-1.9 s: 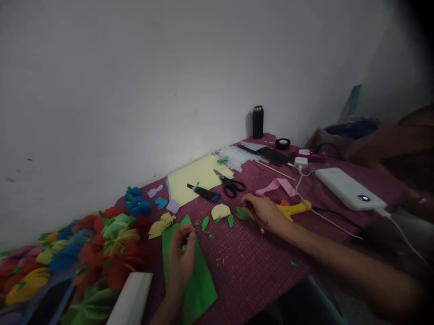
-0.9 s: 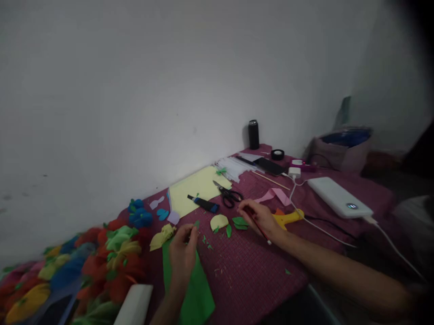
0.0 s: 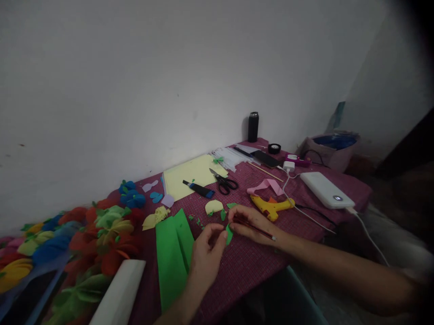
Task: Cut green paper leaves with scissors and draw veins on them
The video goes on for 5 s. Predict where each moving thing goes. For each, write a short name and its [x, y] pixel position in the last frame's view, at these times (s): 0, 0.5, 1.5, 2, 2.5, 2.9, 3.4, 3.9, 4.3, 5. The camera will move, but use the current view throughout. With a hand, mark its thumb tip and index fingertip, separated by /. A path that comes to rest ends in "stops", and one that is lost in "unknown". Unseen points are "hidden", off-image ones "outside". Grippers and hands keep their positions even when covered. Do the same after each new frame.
red pencil: [255, 228] [273, 229] [277, 230] [263, 233] [257, 232] [258, 216] [258, 221] stops
green paper leaf: [229, 235] [253, 227] [253, 227] [253, 227] [253, 227] [246, 221] [236, 216] [232, 217] stops
left hand: [224, 235]/[226, 237] [249, 286]/[233, 241] [256, 282]/[238, 238] [225, 267]/[233, 252] [239, 269]/[246, 249] [241, 270]/[246, 249] [242, 272]/[246, 249] [243, 274]/[245, 249] [245, 277]/[246, 251] [247, 282]/[244, 249]
right hand: [231, 224]/[232, 221] [252, 225]/[252, 225] [254, 225]/[254, 223] [244, 234]/[242, 233] [241, 228]/[237, 225] [244, 223]/[241, 224] [245, 228]/[244, 231] stops

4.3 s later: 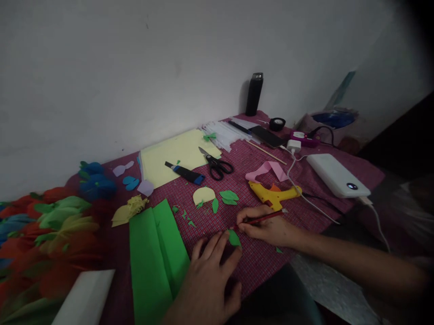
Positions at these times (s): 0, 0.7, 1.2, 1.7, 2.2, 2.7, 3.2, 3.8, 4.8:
red pencil: [260, 218] [260, 218] [262, 218] [262, 218] [263, 219] [263, 219] [265, 222] [270, 208] [264, 218]
left hand: [241, 285]/[243, 251] [243, 292]/[241, 250] [235, 291]/[242, 251] [242, 294]/[243, 253] [235, 297]/[243, 254] [233, 297]/[245, 255] [234, 303]/[249, 260] [237, 307]/[244, 252] [234, 305]/[245, 252]
right hand: [240, 226]/[241, 231] [241, 227]/[241, 231] [242, 226]/[243, 231] [241, 227]/[242, 231] [245, 230]/[246, 235] [249, 233]/[248, 238] [251, 240]/[251, 244] [245, 218]/[246, 220] [243, 230]/[244, 234]

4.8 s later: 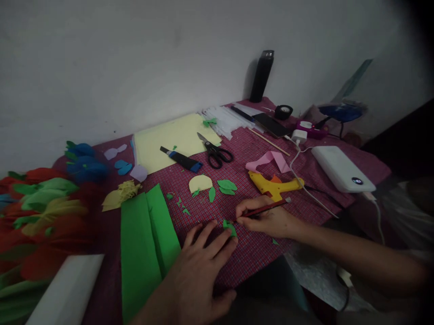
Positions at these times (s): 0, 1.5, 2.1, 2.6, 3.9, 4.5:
red pencil: [262, 209] [276, 214] [271, 221] [276, 216] [261, 206] [258, 208]
right hand: [239, 220]/[240, 224] [250, 225]/[253, 228] [245, 230]/[247, 234] [250, 228]/[252, 232] [238, 219]/[238, 219] [238, 221]/[238, 224]

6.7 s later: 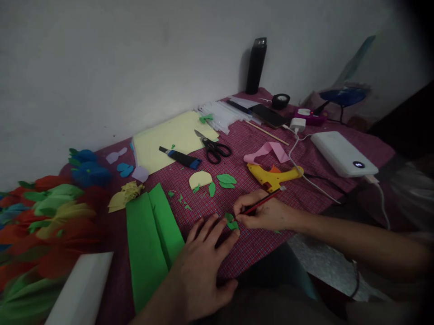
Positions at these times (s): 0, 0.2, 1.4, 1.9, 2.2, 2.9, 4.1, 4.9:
red pencil: [259, 203] [260, 205] [272, 188] [272, 193] [261, 201] [268, 205] [235, 211] [206, 200]
green paper leaf: [232, 222] [231, 221] [231, 222] [232, 224] [232, 224] [241, 203] hidden hidden
left hand: [227, 282]/[241, 234] [228, 283]/[241, 234] [226, 281]/[242, 235] [206, 240]/[216, 222] [190, 227]/[202, 223] [142, 211]/[149, 195] [187, 217]/[194, 213] [170, 200]/[176, 192]
right hand: [240, 219]/[241, 223] [241, 220]/[242, 222] [248, 209]/[251, 211] [241, 191]/[235, 192] [239, 206]/[236, 204] [243, 201]/[243, 199] [218, 194]/[208, 199] [191, 193]/[188, 196]

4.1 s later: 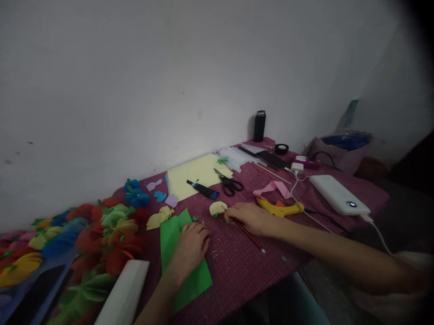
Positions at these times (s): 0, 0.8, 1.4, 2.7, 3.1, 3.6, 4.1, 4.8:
red pencil: [248, 235] [224, 225] [225, 211] [231, 208] stops
small green paper scraps: [199, 219] [199, 219] [206, 228] [214, 216] [217, 217] [219, 218] hidden hidden
left hand: [209, 237]/[214, 235] [196, 223]/[200, 217] [199, 222]/[203, 224] [212, 219]/[214, 219] [210, 217]/[213, 221] [215, 219]/[218, 221] [218, 220]/[220, 224] [203, 229]/[208, 231]
right hand: [234, 219]/[227, 223] [212, 218]/[209, 220] [214, 206]/[211, 206] [226, 197]/[220, 196] [226, 197]/[220, 196] [226, 196]/[220, 196] [225, 197]/[219, 197] [226, 201]/[219, 200]

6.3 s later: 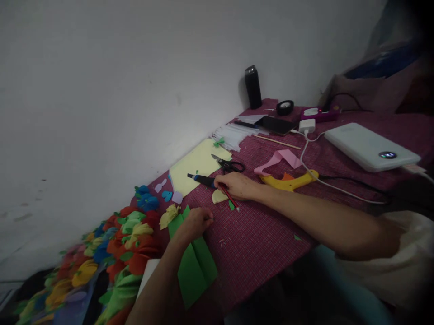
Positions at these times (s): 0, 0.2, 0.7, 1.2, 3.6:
red pencil: [229, 197] [228, 198] [230, 198] [230, 198] [228, 181]
left hand: [209, 223]/[212, 223] [209, 232]/[212, 232] [219, 248]/[224, 250] [159, 210]/[162, 211] [297, 247]/[304, 244]
right hand: [224, 189]/[217, 190] [223, 189]/[217, 190] [224, 190]/[218, 192] [224, 191]/[219, 193] [219, 177]/[215, 174]

